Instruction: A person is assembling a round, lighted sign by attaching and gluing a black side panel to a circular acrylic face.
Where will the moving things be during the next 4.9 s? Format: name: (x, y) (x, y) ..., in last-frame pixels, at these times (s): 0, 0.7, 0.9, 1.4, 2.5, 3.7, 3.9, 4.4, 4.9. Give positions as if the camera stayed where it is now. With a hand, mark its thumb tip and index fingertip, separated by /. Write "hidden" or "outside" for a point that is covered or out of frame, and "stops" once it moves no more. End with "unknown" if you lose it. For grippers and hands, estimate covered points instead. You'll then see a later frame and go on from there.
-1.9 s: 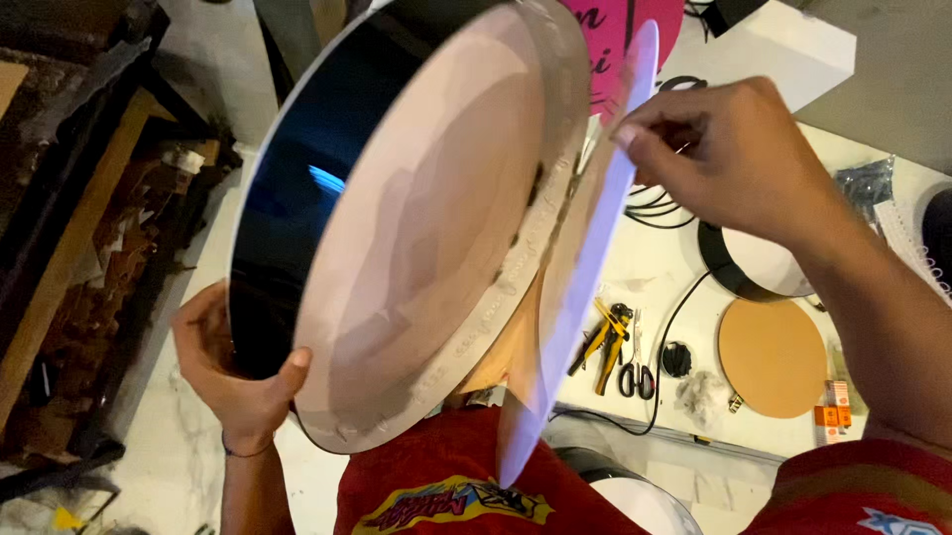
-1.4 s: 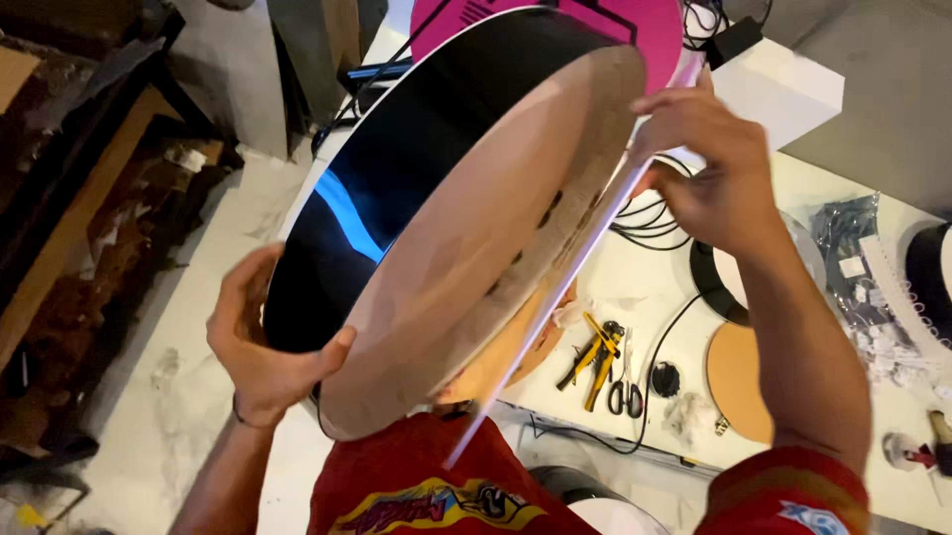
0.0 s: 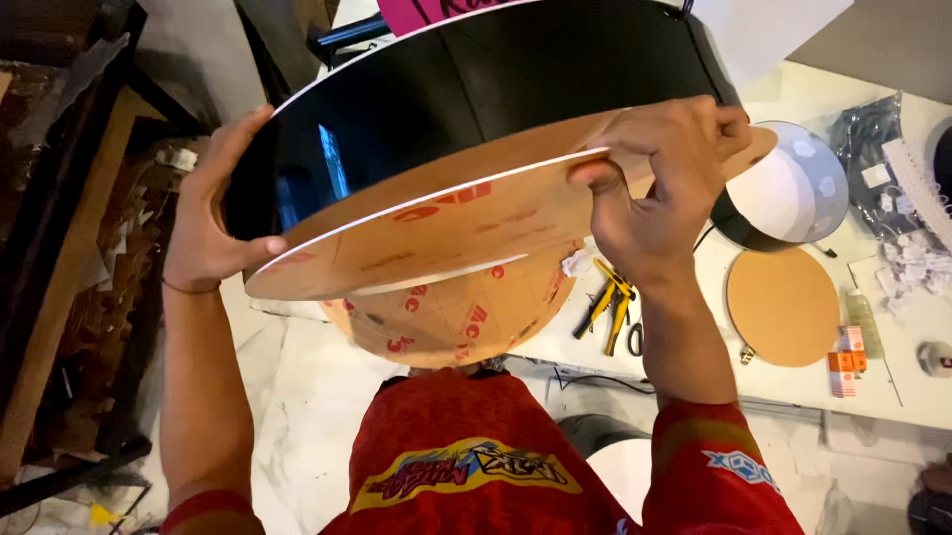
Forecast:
round sign housing with black rim: (476, 107) (479, 122) (476, 121) (472, 117) (423, 116) (431, 136) (422, 132) (423, 99) (402, 71)
paper-backed circular acrylic face: (498, 226) (487, 260) (475, 244) (472, 229) (423, 218) (443, 229) (432, 229) (428, 207) (407, 184)
left hand: (285, 246)/(271, 118) (268, 251)/(266, 115) (253, 244)/(266, 113) (264, 245)/(264, 115) (143, 225)/(153, 138) (305, 247)/(290, 61) (314, 201)/(305, 50) (304, 162)/(345, 64) (306, 144)/(331, 38)
right hand: (584, 135)/(592, 160) (530, 213)/(557, 202) (520, 177)/(550, 175) (538, 155)/(579, 136) (693, 212)/(679, 134) (685, 210)/(682, 113) (694, 215)/(688, 115) (651, 208)/(684, 95) (544, 130)/(492, 114)

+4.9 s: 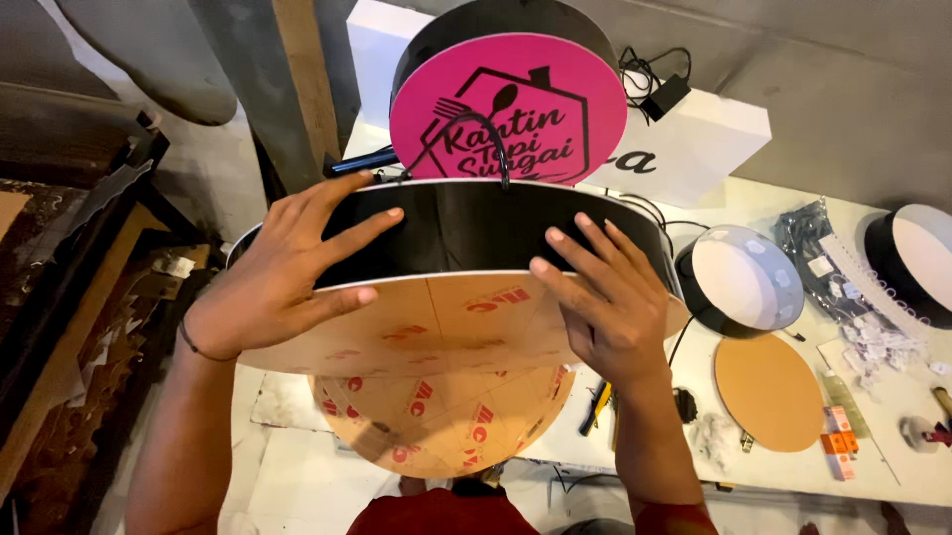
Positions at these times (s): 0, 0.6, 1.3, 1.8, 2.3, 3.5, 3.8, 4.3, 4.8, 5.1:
round sign housing with black rim: (458, 238) (495, 232) (553, 222) (525, 226) (520, 232) (525, 229) (513, 229) (496, 219) (505, 217) (507, 208)
paper-backed circular acrylic face: (461, 324) (476, 326) (520, 325) (518, 322) (507, 322) (506, 308) (503, 308) (487, 315) (496, 315) (497, 310)
left hand: (375, 293)/(403, 214) (447, 297)/(502, 260) (435, 278)/(490, 258) (458, 288)/(514, 256) (469, 283)/(525, 250) (489, 279)/(530, 258) (495, 277)/(527, 257) (475, 289)/(516, 267) (490, 284)/(532, 273) (497, 279)/(531, 268)
right hand: (571, 279)/(530, 268) (550, 266)/(538, 256) (555, 409)/(549, 424) (554, 461)/(538, 454) (562, 265)/(563, 255) (590, 259)/(581, 254) (565, 262)/(552, 253) (562, 270)/(553, 262) (579, 267)/(567, 265) (578, 265)/(567, 261)

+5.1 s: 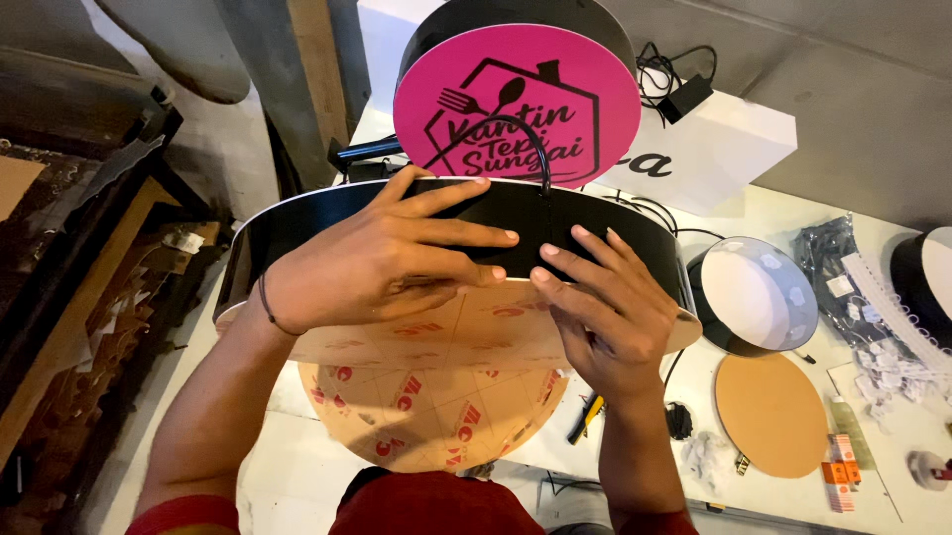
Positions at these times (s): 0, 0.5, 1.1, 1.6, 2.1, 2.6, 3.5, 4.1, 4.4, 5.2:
round sign housing with black rim: (476, 217) (477, 217) (492, 214) (498, 212) (495, 216) (496, 215) (497, 222) (505, 227) (503, 218) (536, 224)
paper-backed circular acrylic face: (458, 324) (459, 318) (468, 314) (474, 312) (471, 309) (472, 308) (478, 313) (482, 316) (484, 312) (501, 314)
left hand: (462, 291)/(498, 282) (448, 288)/(506, 273) (459, 290)/(510, 270) (473, 284)/(517, 271) (469, 294)/(523, 273) (471, 291)/(519, 275) (471, 300)/(506, 284) (471, 306)/(518, 286) (466, 301)/(514, 278) (471, 297)/(525, 276)
right hand: (550, 282)/(536, 277) (551, 278)/(539, 276) (557, 274)/(550, 272) (557, 276)/(551, 274) (563, 278)/(553, 276) (560, 278)/(556, 276) (560, 286)/(549, 279) (559, 289)/(565, 291) (560, 282)/(557, 280) (562, 281)/(559, 276)

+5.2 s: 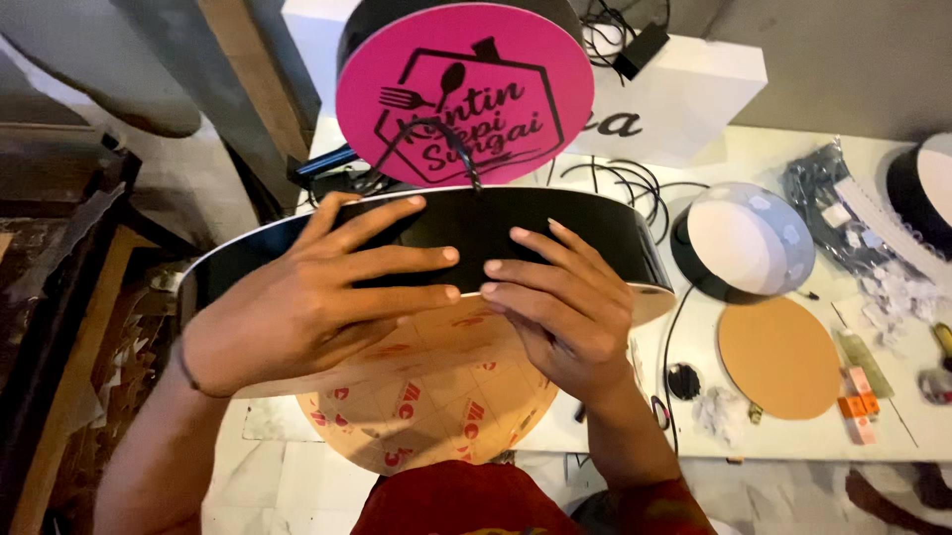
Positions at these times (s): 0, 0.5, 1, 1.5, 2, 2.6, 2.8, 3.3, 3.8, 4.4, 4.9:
round sign housing with black rim: (454, 238) (478, 247) (478, 246) (457, 244) (433, 245) (427, 243) (429, 239) (424, 234) (426, 227) (422, 240) (427, 240)
paper-backed circular acrylic face: (431, 342) (470, 334) (474, 333) (444, 334) (424, 346) stops
small white glue bottle with long nozzle: hidden hidden hidden (779, 265) (593, 334) (560, 347) (561, 345) (562, 338) (567, 330) (566, 344) (665, 261)
right hand: (491, 294)/(486, 290) (733, 353)/(718, 347) (625, 319)/(631, 323) (804, 261)/(799, 241) (509, 316)/(564, 330) (497, 307)/(538, 337) (498, 304)/(537, 335) (496, 292)/(532, 322) (496, 286)/(531, 317) (494, 300)/(543, 334) (676, 271)/(658, 239)

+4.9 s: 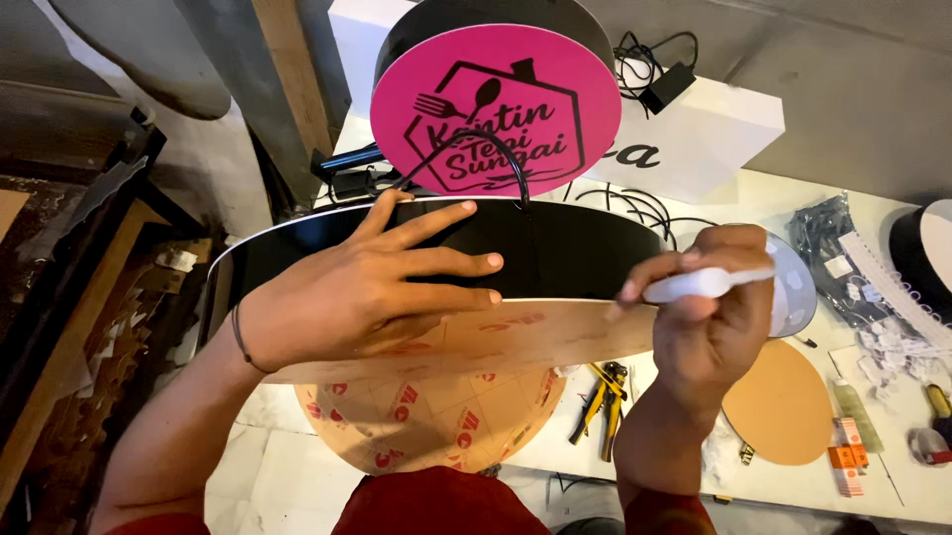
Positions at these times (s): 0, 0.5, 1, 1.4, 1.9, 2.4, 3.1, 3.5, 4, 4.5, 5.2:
small white glue bottle with long nozzle: (699, 284) (619, 311) (593, 331) (648, 290) (710, 294) (712, 308) (693, 314) (678, 314) stops
left hand: (437, 318)/(493, 299) (439, 320)/(491, 299) (443, 324)/(486, 299) (439, 318)/(480, 299) (440, 315)/(482, 300) (444, 318)/(473, 301) (445, 315)/(465, 301) (444, 312)/(450, 303) (443, 309)/(445, 305) stops
right hand: (712, 293)/(693, 263) (604, 325)/(594, 303) (564, 330)/(548, 313) (616, 304)/(656, 290) (738, 324)/(738, 282) (739, 331)/(760, 296) (709, 332)/(730, 309) (693, 334)/(713, 309) (689, 332)/(711, 309) stops

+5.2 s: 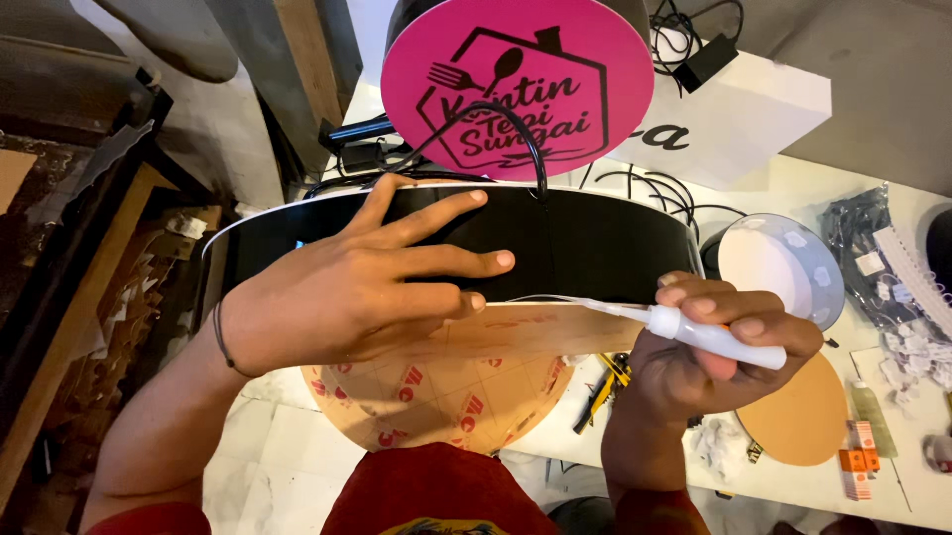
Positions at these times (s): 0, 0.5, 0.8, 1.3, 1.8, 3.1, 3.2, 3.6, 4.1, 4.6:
round sign housing with black rim: (469, 235) (466, 233) (467, 229) (468, 233) (473, 238) (481, 245) (483, 245) (489, 240) (491, 234) (488, 227)
paper-backed circular acrylic face: (451, 334) (451, 332) (451, 330) (452, 333) (456, 337) (466, 348) (468, 349) (470, 341) stops
small white glue bottle with long nozzle: (707, 336) (716, 335) (774, 297) (767, 263) (631, 326) (640, 333) (640, 334) (640, 331) (641, 326) (640, 319)
left hand: (441, 315)/(444, 314) (444, 316)/(443, 311) (442, 309)/(438, 309) (444, 317)/(443, 312) (449, 328)/(450, 318) (456, 329)/(514, 289) (459, 329)/(512, 287) (453, 322)/(520, 312) (462, 320)/(519, 273) (445, 303)/(531, 308)
right hand: (721, 362)/(748, 331) (731, 356)/(751, 328) (817, 336)/(825, 296) (783, 269)/(800, 211) (542, 318)/(607, 340) (554, 315)/(622, 343) (556, 319)/(619, 344) (554, 319)/(620, 341) (555, 310)/(620, 335) (556, 300)/(617, 330)

